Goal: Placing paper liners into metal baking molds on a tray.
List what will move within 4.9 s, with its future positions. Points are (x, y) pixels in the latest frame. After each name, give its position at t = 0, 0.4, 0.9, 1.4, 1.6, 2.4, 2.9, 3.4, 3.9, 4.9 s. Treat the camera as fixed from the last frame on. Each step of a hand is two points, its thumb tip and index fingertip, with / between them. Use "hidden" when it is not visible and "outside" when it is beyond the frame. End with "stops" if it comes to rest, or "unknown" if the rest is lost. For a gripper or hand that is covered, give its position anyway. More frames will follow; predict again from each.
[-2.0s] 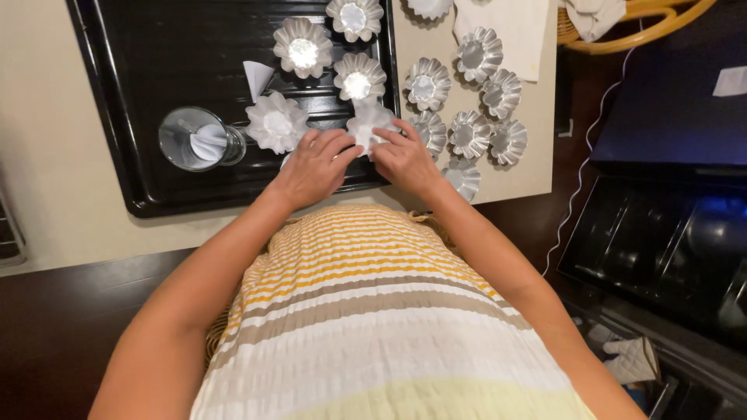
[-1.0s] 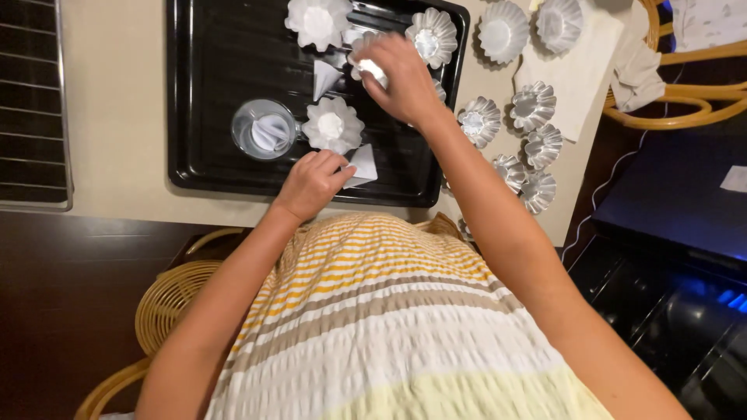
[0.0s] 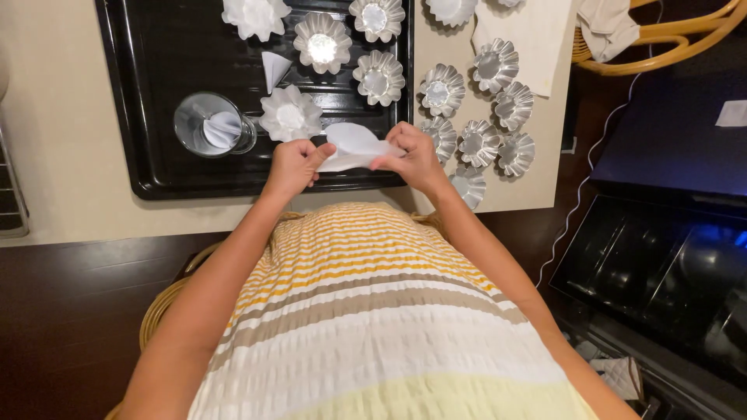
fluted metal baking mold: (378, 77) (378, 77) (378, 77) (378, 77) (378, 77) (378, 77) (378, 77) (369, 91) (370, 90) (367, 99)
round white paper liner: (355, 147) (393, 130) (365, 153) (369, 146) (376, 135) (372, 88) (369, 95) (366, 90) (367, 87) (365, 100)
left hand: (332, 147)/(317, 166) (319, 169)/(312, 166) (353, 149)/(349, 136) (342, 142)/(331, 147) (334, 152)/(315, 155) (354, 103)/(349, 101) (348, 112)/(346, 96) (349, 109)/(348, 92) (347, 122)/(338, 109) (342, 109)/(342, 102)
right hand: (375, 159)/(386, 153) (405, 140)/(413, 144) (365, 156)/(400, 162) (400, 128)/(400, 121) (419, 116)/(417, 111) (412, 83)/(411, 80) (388, 107)/(392, 97) (355, 137)/(364, 105) (353, 136)/(358, 105) (374, 124)/(368, 111)

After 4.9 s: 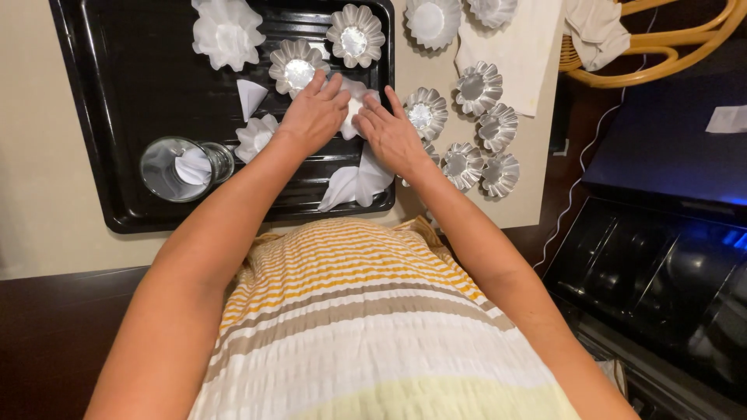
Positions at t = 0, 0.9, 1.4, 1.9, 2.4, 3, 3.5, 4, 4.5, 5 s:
fluted metal baking mold: (356, 107) (356, 108) (356, 108) (358, 106) (358, 106) (359, 102) (359, 102) (358, 101) (352, 97) (146, 15)
round white paper liner: (356, 106) (356, 106) (356, 106) (357, 103) (357, 102) (359, 101) (359, 101) (358, 97) (353, 96) (144, 14)
left hand: (334, 116)/(334, 109) (334, 115)/(333, 108) (336, 115)/(338, 103) (339, 118)/(338, 112) (336, 119)/(338, 114) (339, 114)/(339, 103) (341, 121)/(336, 121) (342, 115)/(348, 102) (340, 116)/(337, 116) (119, 75)/(129, 65)
right hand: (366, 130)/(360, 117) (368, 131)/(362, 121) (371, 128)/(366, 120) (369, 133)/(362, 119) (370, 139)/(361, 120) (367, 135)/(357, 121) (369, 129)/(363, 120) (374, 125)/(355, 101) (386, 132)/(376, 117) (382, 152)/(374, 142)

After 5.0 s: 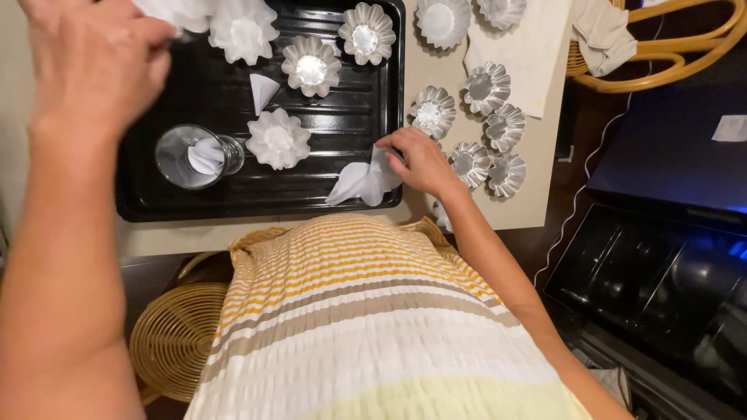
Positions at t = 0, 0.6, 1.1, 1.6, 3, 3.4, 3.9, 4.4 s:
fluted metal baking mold: (177, 12) (154, 52) (142, 48) stops
round white paper liner: (177, 10) (153, 50) (140, 46) stops
round white paper liner: (382, 175) (382, 175) (382, 175) (383, 167) (350, 95) (346, 101) (324, 66) (312, 61)
left hand: (135, 70)/(145, 61) (162, 86)/(169, 65) (214, 30)/(197, 30) unknown
right hand: (389, 155)/(381, 145) (392, 154)/(387, 145) (401, 163)/(396, 152) (397, 178)/(383, 149) (373, 94)/(360, 79) (352, 105)/(351, 80) (348, 74)/(348, 48) (332, 72)/(330, 40)

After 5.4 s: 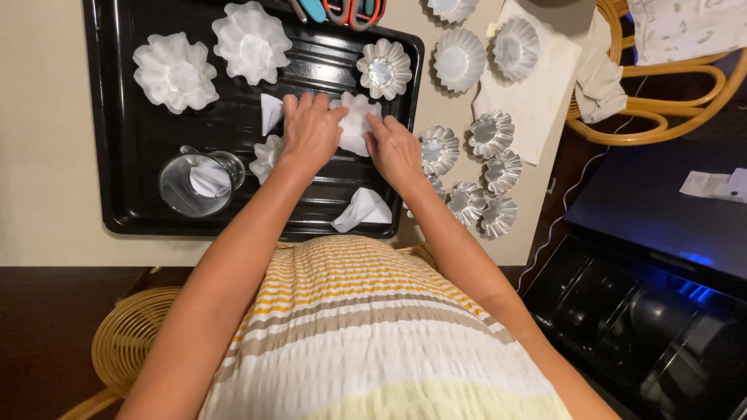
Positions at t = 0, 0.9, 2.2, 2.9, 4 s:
fluted metal baking mold: (350, 124) (357, 126) (363, 120) (370, 123) (370, 121)
round white paper liner: (353, 123) (359, 123) (362, 117) (369, 121) (370, 119)
left hand: (338, 129)/(344, 111) (350, 101)/(350, 98) (347, 141)/(346, 138) (354, 142)/(351, 142) (355, 135)/(354, 132)
right hand: (368, 135)/(368, 117) (357, 165)/(348, 134) (366, 148)/(366, 134) (379, 149)/(374, 137) (380, 151)/(373, 133)

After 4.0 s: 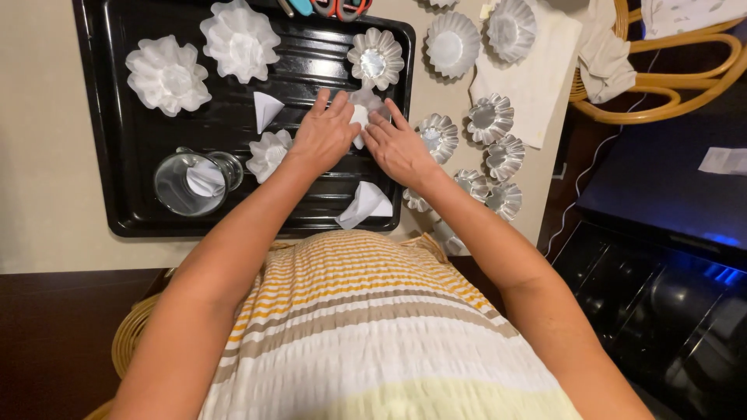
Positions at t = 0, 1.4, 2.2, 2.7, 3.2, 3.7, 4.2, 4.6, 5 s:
fluted metal baking mold: (362, 115) (314, 90) (310, 97) stops
fluted metal baking mold: (375, 58) (375, 58) (375, 58) (375, 58) (375, 58) (366, 54) (361, 114) (368, 133) (368, 133)
round white paper liner: (362, 113) (313, 90) (310, 96) stops
round white paper liner: (365, 204) (365, 204) (373, 199) (361, 184) (308, 181) (331, 182) (329, 147) (352, 139) (371, 134)
left hand: (348, 131)/(348, 128) (320, 164)/(322, 141) (342, 213)/(334, 191) (348, 221)/(341, 168) (334, 211)/(299, 174) (307, 177)/(309, 168) (299, 149)/(289, 152) (329, 134)/(313, 127) (340, 140)/(341, 138)
right hand: (374, 145)/(366, 127) (342, 117)/(327, 98) (367, 190)/(362, 177) (367, 192)/(368, 188) (327, 163)/(314, 173) (368, 97)/(369, 81) (366, 147)/(364, 141) (383, 138)/(389, 115) (391, 139)/(409, 134)

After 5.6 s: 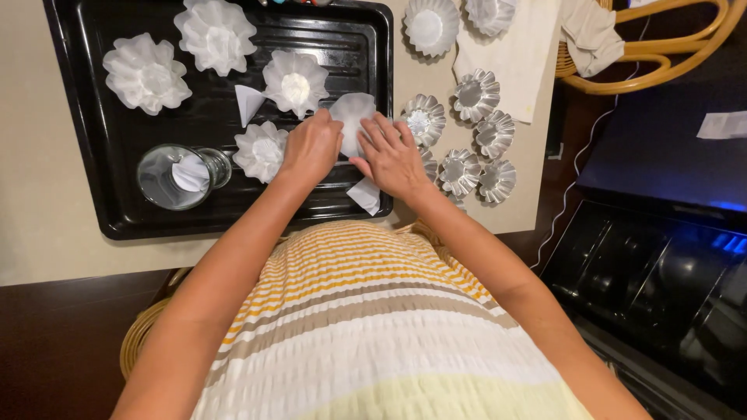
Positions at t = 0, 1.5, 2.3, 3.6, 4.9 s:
right hand: (353, 160)/(361, 135) (364, 156)/(359, 144) (369, 147)/(362, 134) (364, 160)/(359, 128) (372, 143)/(365, 134)

